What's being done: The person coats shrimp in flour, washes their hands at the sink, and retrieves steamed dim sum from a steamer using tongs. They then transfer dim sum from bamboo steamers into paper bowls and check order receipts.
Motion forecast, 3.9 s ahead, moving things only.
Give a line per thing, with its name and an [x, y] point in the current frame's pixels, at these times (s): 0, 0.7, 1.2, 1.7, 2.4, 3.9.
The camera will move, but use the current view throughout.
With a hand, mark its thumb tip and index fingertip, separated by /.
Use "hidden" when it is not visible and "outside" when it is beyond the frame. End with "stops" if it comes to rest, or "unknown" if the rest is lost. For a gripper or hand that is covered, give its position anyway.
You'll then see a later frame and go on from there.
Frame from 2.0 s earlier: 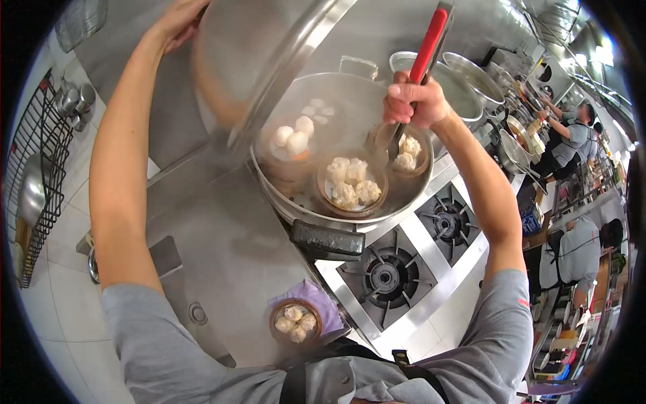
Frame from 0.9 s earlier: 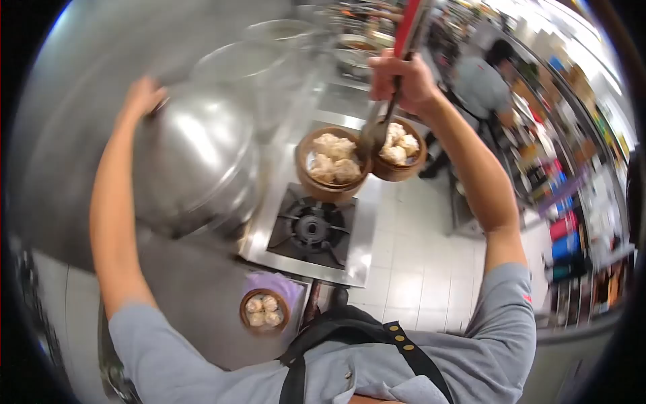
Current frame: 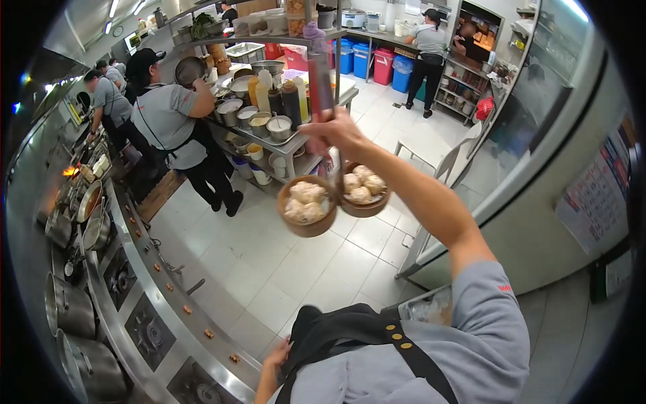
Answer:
red-handled metal tongs: [325, 121] [398, 54] [352, 42] [332, 38] [360, 84] [292, 342]
bamboo dumpling basket: [307, 205] [380, 101] [335, 80] [332, 82] stops
bamboo dumpling basket: [363, 189] [404, 94] [362, 75] [353, 73] [357, 65] [357, 65]
knotted purple towel: [316, 42] [316, 42] [337, 53] [338, 80] [339, 68] [326, 69]
left hand: [292, 341]/[284, 335] [323, 130]/[308, 123] [335, 88]/[330, 89] [346, 101]/[338, 105] [353, 110]/[347, 113] outside
right hand: [302, 130]/[317, 136] [389, 50]/[393, 55] [347, 42]/[348, 47] [335, 45]/[334, 43] [364, 96]/[364, 95] [301, 340]/[297, 335]

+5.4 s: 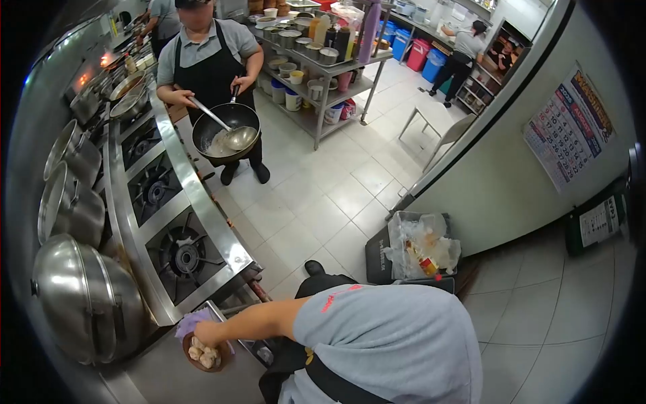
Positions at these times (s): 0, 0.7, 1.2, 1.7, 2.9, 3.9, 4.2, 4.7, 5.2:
bamboo dumpling basket: hidden [304, 198] [389, 100] [410, 65] [410, 30] [357, 11] [339, 6] [310, 9] [304, 12]

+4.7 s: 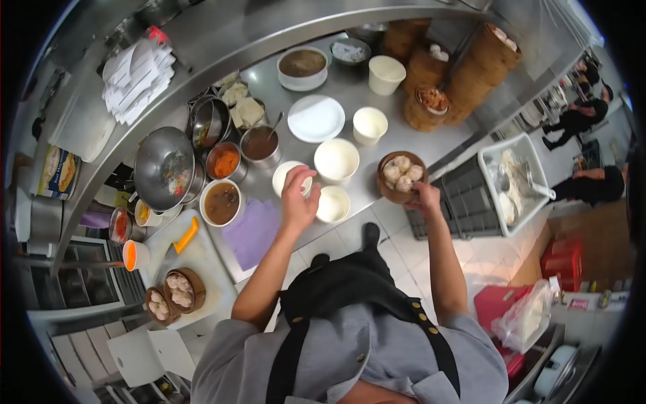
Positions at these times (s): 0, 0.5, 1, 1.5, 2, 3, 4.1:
bamboo dumpling basket: [402, 176] [391, 162] stops
large white bowl of brown soup: [302, 68] [302, 68] [308, 74] [314, 80] [333, 87] outside outside
left hand: [317, 187]/[313, 174] [294, 82]/[293, 88] [269, 57]/[272, 64] [282, 52]/[286, 58] [291, 100]/[291, 103] outside outside
right hand: [413, 185]/[412, 184] [386, 83]/[379, 86] [326, 57]/[324, 61] [325, 57]/[324, 55] [368, 57]/[354, 69] outside outside

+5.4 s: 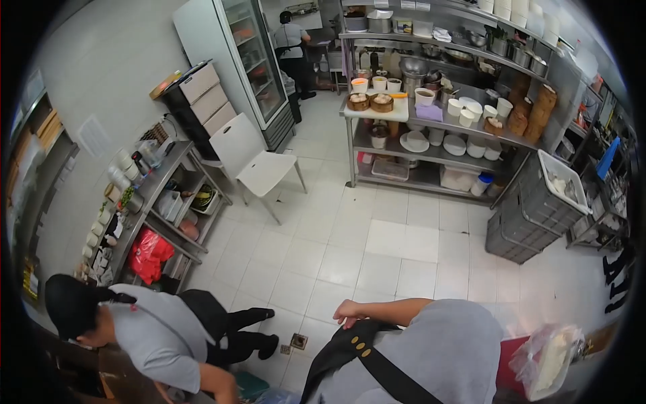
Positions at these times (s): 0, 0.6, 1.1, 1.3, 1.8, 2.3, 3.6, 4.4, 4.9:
white order receipt: hidden [382, 3] [382, 3] [382, 3] [385, 4] [398, 6] [403, 12] [409, 6] [433, 9]
white order receipt: hidden [408, 5] [408, 5] [408, 5] [408, 5] [408, 5] [408, 5] [425, 10] [446, 12]
white order receipt: hidden [423, 7] [423, 7] [423, 7] [423, 7] [439, 11] [442, 22] hidden hidden
left hand: outside/[173, 403] [342, 314]/[340, 313] [383, 72]/[384, 71] [377, 17]/[373, 15] [382, 4]/[379, 6] [394, 7]/[393, 7] [399, 14]/[398, 13] [404, 9]/[404, 9] [431, 6]/[428, 8]
right hand: [335, 316]/[336, 317] [429, 245]/[418, 248] [448, 186]/[444, 186] [454, 151]/[449, 148] [438, 15]/[434, 16] [442, 15]/[441, 15] [444, 21]/[445, 21] [431, 14]/[430, 14] [449, 12]/[450, 14]

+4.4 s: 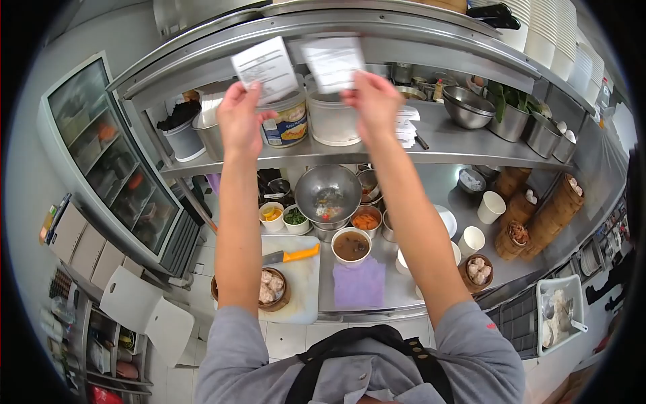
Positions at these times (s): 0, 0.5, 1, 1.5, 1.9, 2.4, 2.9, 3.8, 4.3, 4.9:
bamboo dumpling basket: [476, 272] [476, 272] [476, 272] [476, 272] [476, 272] [480, 277] [475, 276] [498, 250] [490, 236] [493, 266]
wide white paper bowl: [444, 255] [444, 255] [444, 255] [444, 255] [444, 255] [444, 255] [444, 255] [464, 261] [477, 260] [464, 262]
white order receipt: [265, 71] [360, 57] hidden hidden hidden hidden hidden hidden hidden hidden
white order receipt: [334, 64] [408, 57] hidden hidden hidden hidden hidden hidden hidden hidden
left hand: [256, 83]/[260, 82] [352, 48]/[344, 52] [348, 288]/[350, 284] [407, 291]/[405, 283] [450, 265]/[449, 257] [444, 285]/[444, 267] [418, 280]/[425, 270] [460, 252]/[455, 253] [473, 256]/[469, 259] [463, 258]/[458, 254]
right hand: [357, 73]/[355, 73] [422, 58]/[421, 63] [481, 236]/[480, 233] [494, 274]/[493, 278] [488, 277]/[488, 285] [491, 282]/[489, 282] [484, 283]/[483, 283] [508, 257]/[512, 250] [500, 247]/[504, 228] [502, 272]/[501, 273]

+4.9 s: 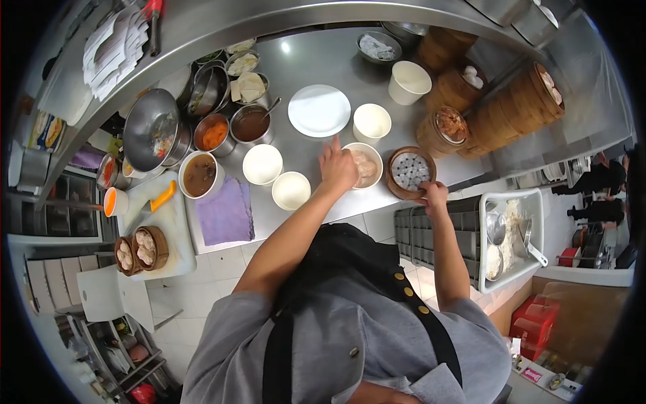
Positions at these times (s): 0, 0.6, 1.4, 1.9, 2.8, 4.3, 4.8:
bamboo dumpling basket: [150, 247] [150, 247] [150, 247] [150, 247] [148, 247] [380, 143] [371, 134]
left hand: [353, 167]/[345, 159] [352, 165]/[349, 159] [356, 172]/[357, 162] [334, 223]/[335, 213] [158, 254]/[155, 257] [349, 166]/[344, 167] [352, 170]/[348, 168]
right hand: [422, 183]/[424, 181] [374, 179]/[372, 172] [418, 169]/[418, 165] [414, 171]/[409, 161] [253, 218]/[244, 202] [390, 159]/[403, 133] [390, 149]/[390, 123]

